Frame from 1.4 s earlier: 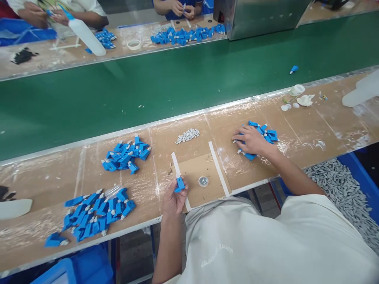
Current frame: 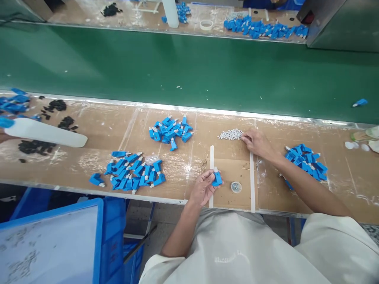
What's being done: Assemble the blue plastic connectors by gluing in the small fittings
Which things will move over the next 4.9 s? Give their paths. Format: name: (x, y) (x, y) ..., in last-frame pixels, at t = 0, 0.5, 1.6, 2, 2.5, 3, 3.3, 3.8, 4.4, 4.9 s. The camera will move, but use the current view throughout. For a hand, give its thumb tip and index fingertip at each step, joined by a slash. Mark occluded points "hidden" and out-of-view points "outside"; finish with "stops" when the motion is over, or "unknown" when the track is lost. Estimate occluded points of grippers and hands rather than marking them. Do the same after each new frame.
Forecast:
blue plastic connector: (217, 179) (215, 178) (223, 186) (225, 191) (225, 190) (223, 187) (223, 189) (226, 192) (229, 196) (229, 199)
small white fitting: hidden (243, 142) (240, 183) (230, 189) (228, 185) hidden hidden hidden hidden hidden
left hand: (215, 174)/(217, 173) (214, 172)/(214, 171) (222, 180)/(223, 179) (222, 188)/(225, 183) (222, 187)/(225, 181) (223, 185)/(224, 180) (223, 187)/(226, 183) (225, 188)/(227, 187) (227, 191)/(233, 191) (229, 193)/(231, 193)
right hand: (243, 137)/(240, 141) (239, 146)/(241, 147) (242, 185)/(238, 181) (233, 190)/(231, 189) (229, 187)/(227, 187) (226, 185)/(226, 186) (225, 188)/(228, 187) (228, 190)/(226, 180) (236, 191)/(228, 185) (230, 193)/(226, 186)

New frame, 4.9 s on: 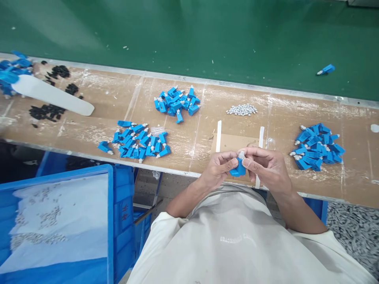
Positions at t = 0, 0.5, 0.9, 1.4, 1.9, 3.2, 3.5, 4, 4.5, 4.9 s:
blue plastic connector: (239, 167) (240, 167) (239, 168) (219, 146) (183, 90) hidden hidden hidden hidden hidden
blue plastic connector: (327, 69) (327, 69) (327, 69) (327, 69) (327, 69) (261, 116) (244, 149) (223, 153) (221, 152) (226, 156)
left hand: (240, 160)/(241, 165) (239, 161)/(242, 163) (240, 163)/(240, 164) (217, 136)/(218, 136) (180, 79)/(185, 79) (252, 130)/(247, 115) (237, 141)/(237, 138) (221, 146)/(222, 142) (220, 146)/(220, 142) (224, 151)/(224, 146)
right hand: (242, 160)/(236, 156) (248, 165)/(237, 156) (242, 167)/(233, 157) (259, 165)/(249, 150) (280, 170)/(268, 163) (254, 117)/(249, 114) (262, 163)/(255, 145) (240, 156)/(240, 156) (246, 157)/(241, 159) (250, 160)/(246, 163)

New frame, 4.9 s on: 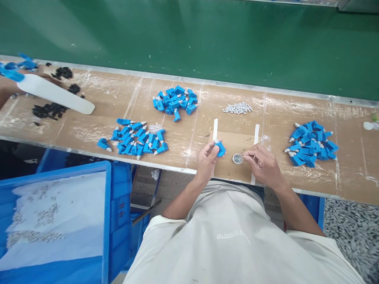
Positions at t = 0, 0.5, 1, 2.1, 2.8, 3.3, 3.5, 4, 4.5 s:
blue plastic connector: (220, 148) (222, 149) (235, 161) (232, 160) (232, 159) (231, 161) (231, 161) (217, 155) (215, 154)
thin glue applicator stick: (245, 157) (247, 158) (249, 156) (241, 158) (239, 160) (255, 158) (253, 154) (249, 141) hidden
left hand: (219, 146)/(220, 142) (223, 147)/(221, 146) (236, 155)/(237, 158) (235, 155)/(236, 158) (234, 155)/(236, 157) (235, 156)/(236, 159) (234, 157)/(236, 158) (220, 150)/(219, 150) (218, 152)/(218, 150)
right hand: (245, 155)/(242, 159) (252, 156)/(249, 158) (260, 158)/(257, 156) (249, 161)/(241, 162) (248, 165)/(236, 166) (268, 157)/(263, 158) (262, 156)/(257, 155) (253, 144)/(246, 139) (258, 112)/(255, 113)

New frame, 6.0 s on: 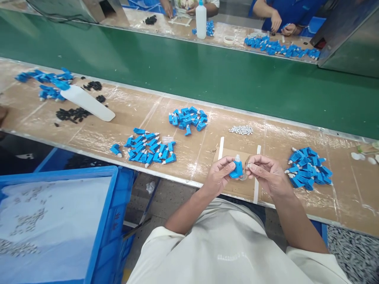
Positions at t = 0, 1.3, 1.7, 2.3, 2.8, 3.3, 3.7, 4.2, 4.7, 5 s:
blue plastic connector: (237, 169) (236, 160) (232, 164) (236, 164) (236, 168) (236, 168) (234, 168) (232, 172) stops
small white fitting: (247, 166) hidden hidden (243, 166) (243, 170) (242, 172) (240, 172) (238, 172) hidden hidden
left hand: (237, 163)/(236, 163) (233, 156)/(234, 159) (232, 161)/(233, 164) (232, 158)/(235, 162) (233, 164)/(238, 166) (234, 162)/(236, 166) (229, 162)/(234, 164) (230, 168)/(231, 165) (232, 170)/(232, 167) (233, 170)/(232, 168)

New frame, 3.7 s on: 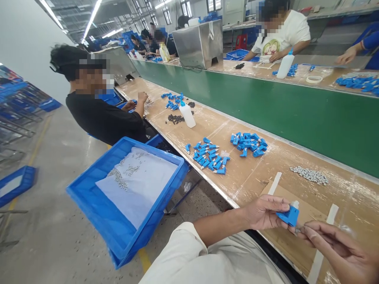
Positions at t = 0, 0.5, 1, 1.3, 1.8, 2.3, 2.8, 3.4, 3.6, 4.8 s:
blue plastic connector: (289, 215) (287, 219) (286, 219) (286, 220) (292, 230) (296, 233) (268, 164) hidden hidden hidden
blue plastic connector: hidden outside outside outside outside outside outside outside outside (278, 200)
left hand: (286, 206)/(289, 211) (288, 213)/(285, 211) (289, 216)/(286, 213) (291, 218)/(287, 215) (297, 226)/(289, 225) (301, 227)/(291, 226) (274, 165)/(268, 164) (269, 178)/(270, 176) (254, 219)/(267, 221) (294, 203)/(286, 201)

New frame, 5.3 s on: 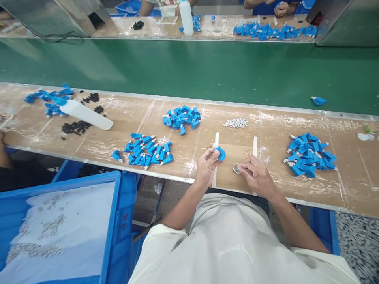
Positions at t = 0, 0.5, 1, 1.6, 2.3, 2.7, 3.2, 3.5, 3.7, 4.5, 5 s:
blue plastic connector: (220, 154) (233, 165) (237, 170) (237, 171) (226, 166) (224, 168) (226, 170) (224, 167) (226, 163) (235, 165) (239, 170)
thin glue applicator stick: (238, 167) (251, 163) (245, 164) (242, 165) (241, 161) hidden hidden hidden hidden hidden hidden
small white fitting: hidden hidden hidden hidden hidden hidden hidden (245, 125) (247, 136) (237, 158) (238, 160)
left hand: (220, 150)/(219, 151) (232, 158)/(235, 164) (234, 161)/(236, 170) (234, 162)/(237, 170) (225, 159)/(228, 163) (221, 160)/(226, 163) (221, 160)/(227, 164) (222, 160)/(225, 163) (222, 154)/(225, 158) (230, 152)/(229, 162) (235, 157)/(231, 164)
right hand: (239, 167)/(235, 170) (258, 160)/(257, 162) (252, 166)/(249, 166) (249, 166)/(245, 168) (245, 161)/(239, 160) (250, 127)/(249, 128) (249, 127)/(247, 129) (246, 127)/(247, 127) (242, 134)/(247, 136) (238, 157)/(239, 159) (239, 161)/(236, 161)

